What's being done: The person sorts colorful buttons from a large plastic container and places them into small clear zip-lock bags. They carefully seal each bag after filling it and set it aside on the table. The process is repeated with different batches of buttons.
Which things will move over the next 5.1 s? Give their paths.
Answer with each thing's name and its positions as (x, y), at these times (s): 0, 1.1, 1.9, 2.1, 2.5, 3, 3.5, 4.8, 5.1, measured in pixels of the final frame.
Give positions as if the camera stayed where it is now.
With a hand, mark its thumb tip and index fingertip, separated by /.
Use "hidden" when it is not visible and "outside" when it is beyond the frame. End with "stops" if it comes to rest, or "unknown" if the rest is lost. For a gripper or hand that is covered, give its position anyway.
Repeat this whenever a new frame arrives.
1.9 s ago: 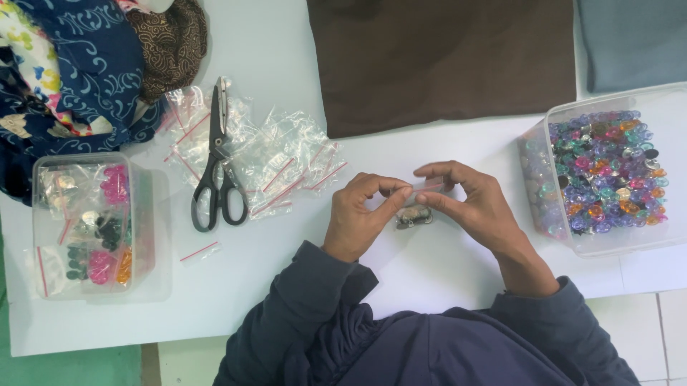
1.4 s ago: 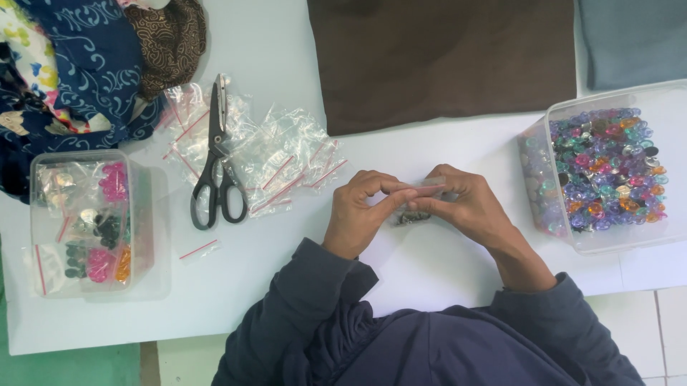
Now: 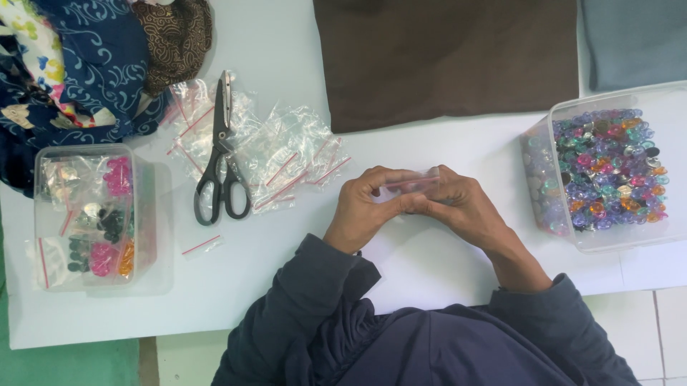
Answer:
small zip-lock bag of metal buttons: (409, 191) (413, 181) (388, 181) (329, 209) (191, 259) (121, 233) (25, 210) (52, 191) (52, 191)
left hand: (425, 202)/(420, 180) (412, 186)/(407, 181) (381, 182)/(377, 174) (301, 200)/(303, 200) (134, 285)/(144, 281) (88, 278)/(97, 277) (92, 228)/(59, 222) (469, 208)/(469, 174) (572, 210)/(566, 190)
right hand: (396, 205)/(402, 211) (414, 190)/(411, 194) (380, 213)/(373, 191) (346, 233)/(337, 220) (219, 273)/(215, 264) (120, 215)/(95, 181) (20, 181)/outside (511, 136)/(488, 115) (649, 196)/(624, 150)

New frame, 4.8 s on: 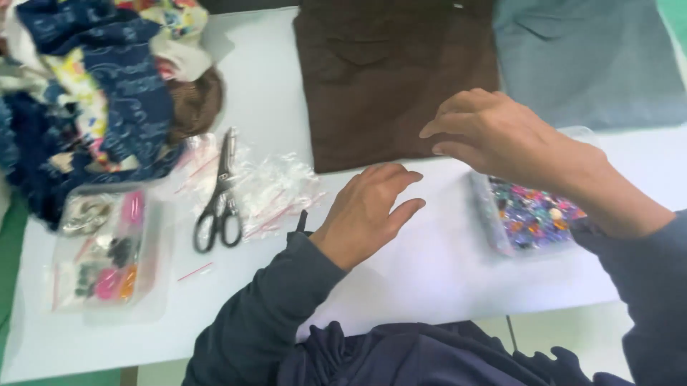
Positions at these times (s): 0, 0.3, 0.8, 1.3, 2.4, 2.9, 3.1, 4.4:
left hand: (419, 203)/(418, 179) (517, 212)/(508, 195) (491, 210)/(505, 169) (504, 208)/(510, 199) (391, 217)/(393, 211) (527, 207)/(525, 203) (522, 212)/(521, 213) (391, 215)/(395, 207)
right hand: (438, 145)/(423, 134) (570, 193)/(544, 161) (555, 217)/(546, 197) (549, 209)/(534, 198) (416, 219)/(408, 209) (554, 207)/(554, 198) (550, 216)/(544, 207) (411, 218)/(410, 208)

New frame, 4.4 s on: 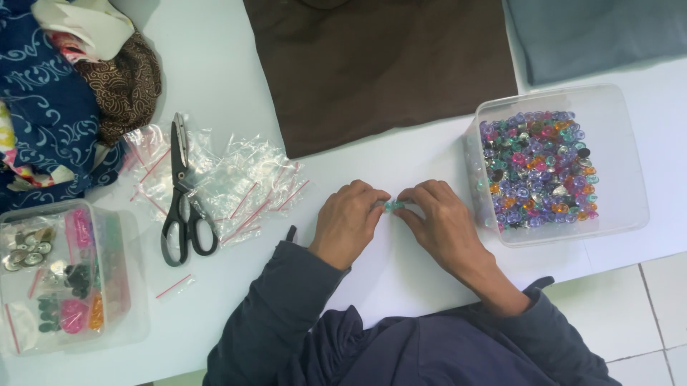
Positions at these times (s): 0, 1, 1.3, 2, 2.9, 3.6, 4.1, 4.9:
left hand: (380, 208)/(385, 197) (499, 144)/(505, 143) (502, 144)/(503, 143) (505, 185)/(497, 180) (380, 216)/(382, 197) (514, 176)/(518, 172) (516, 161)/(515, 161) (380, 219)/(381, 185)
right hand: (404, 210)/(402, 198) (528, 151)/(529, 145) (523, 158)/(525, 152) (520, 191)/(519, 173) (404, 210)/(401, 196) (542, 168)/(542, 159) (536, 161)/(538, 154) (408, 200)/(404, 194)

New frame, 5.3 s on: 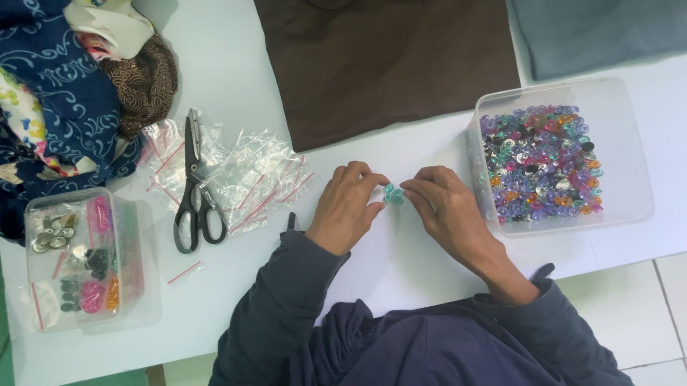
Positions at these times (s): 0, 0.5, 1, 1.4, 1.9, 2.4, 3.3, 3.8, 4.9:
teal button: hidden hidden hidden (546, 149) (397, 188) (394, 186) hidden hidden hidden
left hand: (376, 207)/(382, 184) (536, 165)/(545, 156) (524, 159)/(532, 159) (516, 156)/(531, 149) (378, 195)/(388, 181) (386, 196)/(391, 177) (499, 166)/(494, 156) (544, 167)/(555, 168) (499, 167)/(516, 174)
right hand: (408, 188)/(404, 186) (570, 159)/(568, 150) (580, 158)/(573, 173) (554, 156)/(552, 144) (407, 185)/(404, 182) (408, 196)/(404, 187) (634, 139)/(631, 133) (639, 137)/(635, 133) (573, 170)/(571, 173)

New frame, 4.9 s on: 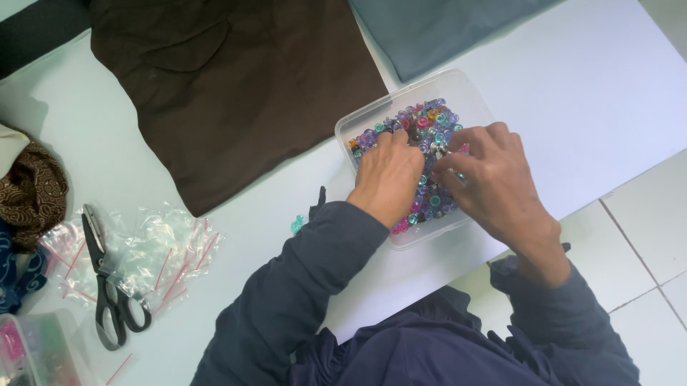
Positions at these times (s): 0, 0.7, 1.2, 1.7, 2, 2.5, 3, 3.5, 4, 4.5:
left hand: (387, 177)/(403, 180) (344, 194)/(359, 203) (291, 255)/(282, 216) (292, 247)/(289, 219) (360, 195)/(364, 185) (399, 175)/(402, 175) (332, 234)/(340, 208) (274, 252)/(279, 220) (313, 236)/(319, 202) (424, 202)/(424, 203)
right hand: (440, 168)/(437, 173) (379, 201)/(376, 186) (308, 236)/(299, 227) (303, 255)/(293, 247) (393, 181)/(389, 174) (427, 168)/(428, 167) (350, 203)/(348, 194) (304, 226)/(299, 220) (344, 234)/(338, 224) (455, 197)/(457, 215)

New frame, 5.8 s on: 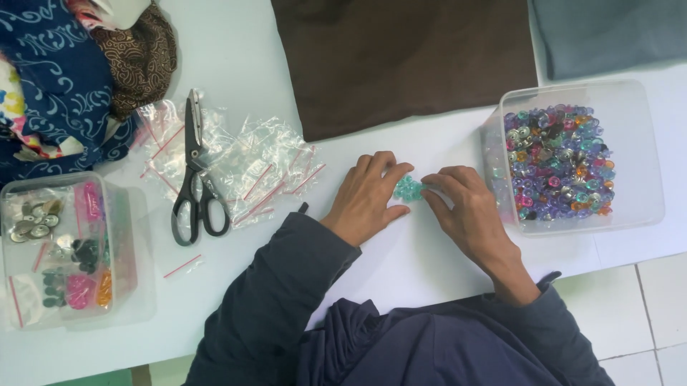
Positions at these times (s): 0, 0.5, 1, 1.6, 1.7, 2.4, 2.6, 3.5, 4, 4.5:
teal button: hidden hidden hidden hidden hidden (521, 175) (439, 191) hidden hidden hidden
left hand: (404, 210)/(408, 169) (402, 206)/(407, 168) (401, 207)/(406, 170) (575, 196)/(588, 176) (565, 186)/(575, 183) (492, 182)/(514, 169) (420, 196)/(430, 185) (546, 209)/(572, 195) (562, 197)/(568, 190) (418, 188)/(429, 165)
right hand: (428, 191)/(427, 179) (421, 200)/(419, 180) (415, 199)/(414, 180) (608, 185)/(613, 177) (603, 186)/(606, 178) (523, 177)/(531, 167) (444, 195)/(444, 189) (600, 195)/(605, 186) (599, 195)/(595, 186) (451, 196)/(449, 186)

